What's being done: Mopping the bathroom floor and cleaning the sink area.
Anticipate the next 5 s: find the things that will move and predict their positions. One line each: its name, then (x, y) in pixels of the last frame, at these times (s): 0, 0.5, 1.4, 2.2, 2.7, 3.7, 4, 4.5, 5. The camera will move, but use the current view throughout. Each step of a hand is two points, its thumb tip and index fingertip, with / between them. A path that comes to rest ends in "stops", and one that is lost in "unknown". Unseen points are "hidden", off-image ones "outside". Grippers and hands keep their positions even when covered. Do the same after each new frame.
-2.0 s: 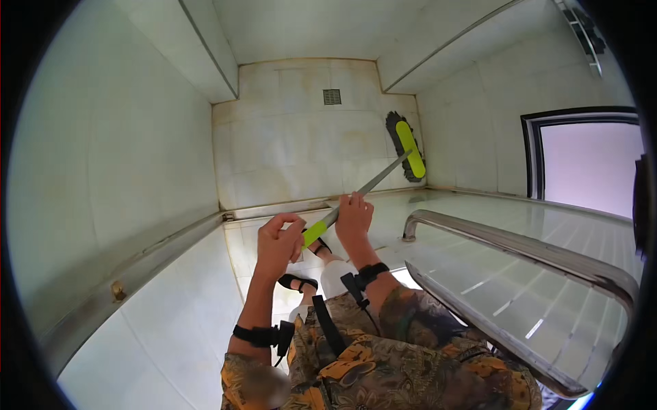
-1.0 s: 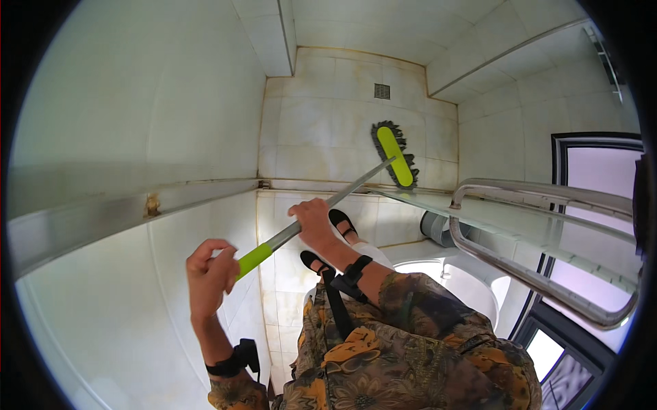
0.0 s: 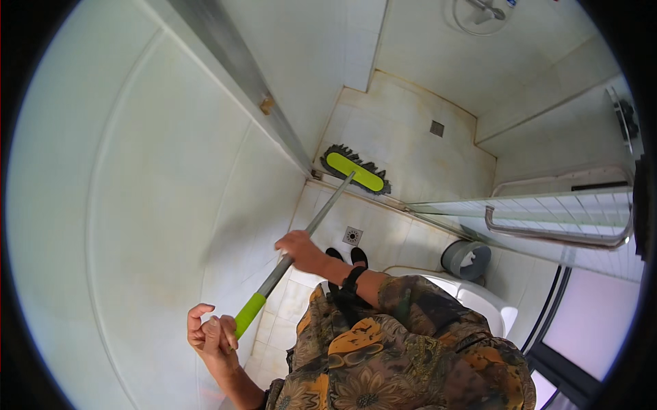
mop with green head and grey pole: (310, 228) (344, 223) (355, 256) (275, 304) (280, 303) (387, 293) (387, 303) (382, 335) (440, 357)
left hand: (211, 319)/(213, 310) (270, 353)/(281, 348) (265, 369)/(274, 369) (196, 395)/(198, 392) (185, 383)/(190, 384) (286, 376)/(286, 360) (300, 390)/(301, 380) outside outside
right hand: (288, 255)/(280, 250) (315, 252)/(314, 251) (326, 280)/(324, 279) (263, 309)/(256, 307) (264, 315)/(262, 314) (339, 299)/(338, 298) (345, 308)/(343, 307) (351, 323)/(349, 319) (406, 345)/(406, 342)

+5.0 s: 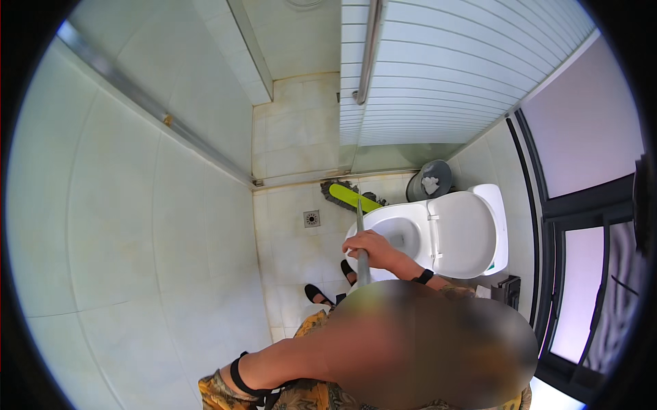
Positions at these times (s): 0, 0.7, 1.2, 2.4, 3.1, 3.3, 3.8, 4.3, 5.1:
mop with green head and grey pole: (360, 227) (426, 210) (357, 240) (268, 292) (262, 332) (259, 327) (240, 300) (245, 365) (272, 321)
left hand: (398, 366)/(388, 357) (495, 331)/(487, 317) (349, 358)/(330, 356) (262, 388)/(259, 388) outside outside (234, 387)/(236, 387) outside (225, 400)/(226, 401)
right hand: (352, 256)/(349, 252) (417, 239)/(416, 230) (347, 263)/(346, 258) (280, 317)/(278, 318) (279, 357)/(279, 357) (274, 348)/(274, 349) (261, 319)/(259, 321) (265, 389)/(264, 389) (277, 340)/(275, 339)

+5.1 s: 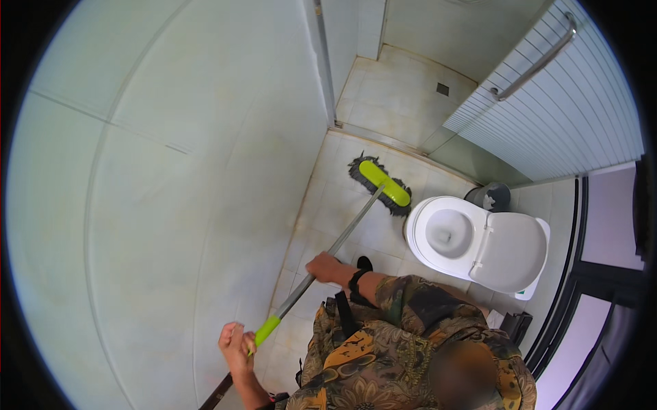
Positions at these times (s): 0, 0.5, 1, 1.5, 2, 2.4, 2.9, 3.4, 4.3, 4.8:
mop with green head and grey pole: (335, 247) (382, 221) (346, 262) (287, 325) (318, 332) (353, 341) (291, 352) (293, 312) (255, 388) (272, 365)
left hand: (239, 326)/(240, 328) (298, 286)/(299, 290) (254, 330)/(255, 334) (198, 377)/(199, 381) (223, 387)/(225, 390) (257, 396)/(259, 398) outside (253, 383)/(253, 380) outside outside
right hand: (317, 275)/(316, 272) (358, 242)/(353, 240) (323, 272)/(318, 271) (271, 331)/(267, 329) (296, 339)/(295, 337) (326, 345)/(324, 344) (280, 358)/(272, 357) (292, 313)/(288, 311) (256, 403)/(257, 402) (269, 378)/(268, 377)

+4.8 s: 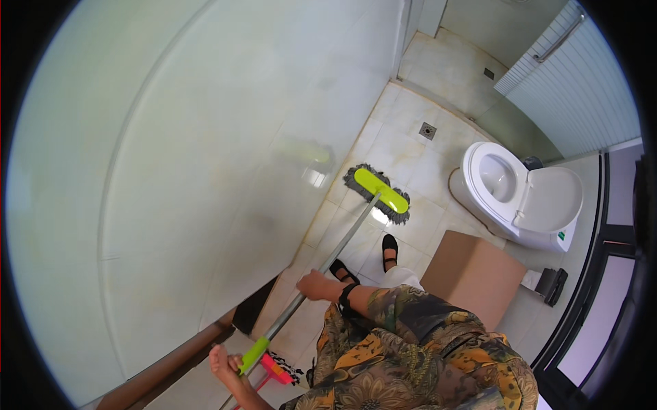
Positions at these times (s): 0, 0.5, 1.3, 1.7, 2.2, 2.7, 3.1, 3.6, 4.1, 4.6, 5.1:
mop with green head and grey pole: (327, 262) (419, 185) (304, 298) (274, 342) (340, 302) (419, 270) (365, 301) (273, 350) (309, 317) (424, 260) (466, 211)
left hand: (219, 348)/(220, 348) (342, 254)/(344, 254) (212, 372)/(215, 372) outside (223, 367)/(224, 367) (332, 335)/(333, 334) (263, 362)/(265, 364) outside (203, 380)/(206, 380) (322, 318)/(320, 320) (396, 186)/(394, 190)
right hand: (309, 292)/(308, 291) (394, 213)/(388, 211) (292, 316)/(289, 316) (264, 365)/(262, 363) (315, 316)/(312, 313) (389, 277)/(385, 276) (338, 306)/(336, 304) (261, 363)/(259, 361) (287, 332)/(286, 330) (383, 262)/(382, 259) (413, 201)/(413, 198)

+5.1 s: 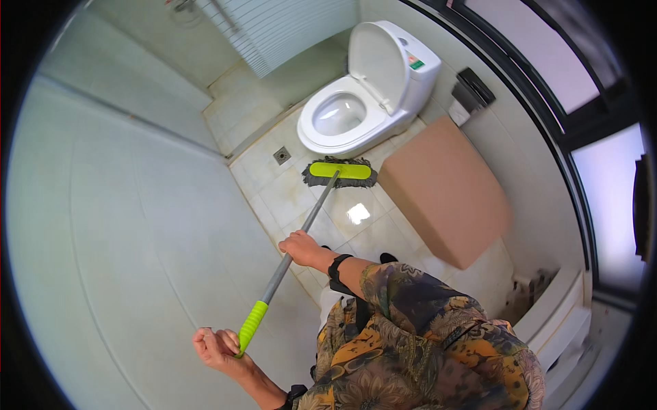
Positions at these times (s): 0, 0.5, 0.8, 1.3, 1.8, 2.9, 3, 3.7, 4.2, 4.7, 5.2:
mop with green head and grey pole: (307, 224) (308, 224) (366, 260) (422, 303) (396, 298) (273, 159) (275, 155) (314, 84) (298, 53) (266, 49) (290, 49)
left hand: (204, 332)/(207, 333) (141, 241)/(145, 241) (190, 229)/(195, 231) (327, 252)/(330, 253) (296, 250)/(315, 264) (123, 133)/(134, 133) (126, 125)/(138, 127) (211, 20)/(218, 30) outside outside outside
right hand: (293, 252)/(289, 253) (278, 240)/(276, 234) (320, 263)/(322, 257) (376, 289)/(381, 288) (362, 288)/(361, 284) (244, 181)/(237, 171) (245, 178)/(238, 168) (268, 132)/(268, 125) (262, 102)/(264, 101) (269, 95)/(271, 94) (256, 97)/(256, 93)

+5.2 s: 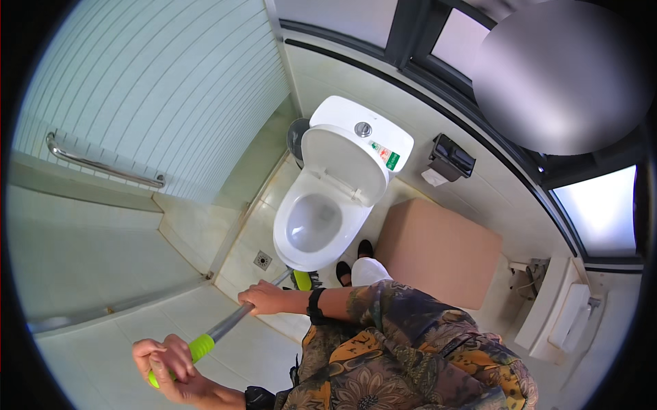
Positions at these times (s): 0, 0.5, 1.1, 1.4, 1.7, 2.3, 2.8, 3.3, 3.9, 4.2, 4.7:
mop with green head and grey pole: (277, 281) (271, 277) (350, 336) (373, 377) (373, 381) (378, 342) (416, 286) (434, 289) (430, 306) (372, 352) (367, 354)
left hand: (150, 359)/(159, 349) (146, 359)/(152, 348) outside outside outside outside (359, 379)/(363, 377) (375, 370)/(382, 371) (365, 391)/(368, 390) outside outside
right hand: (253, 311)/(250, 305) (249, 310)/(247, 303) (307, 355)/(304, 350) (331, 390)/(331, 389) (340, 396)/(338, 397) (356, 361)/(353, 359) (388, 299)/(383, 297) (407, 301)/(405, 299) (397, 317)/(394, 316) (341, 368)/(337, 368) (347, 372)/(342, 370)

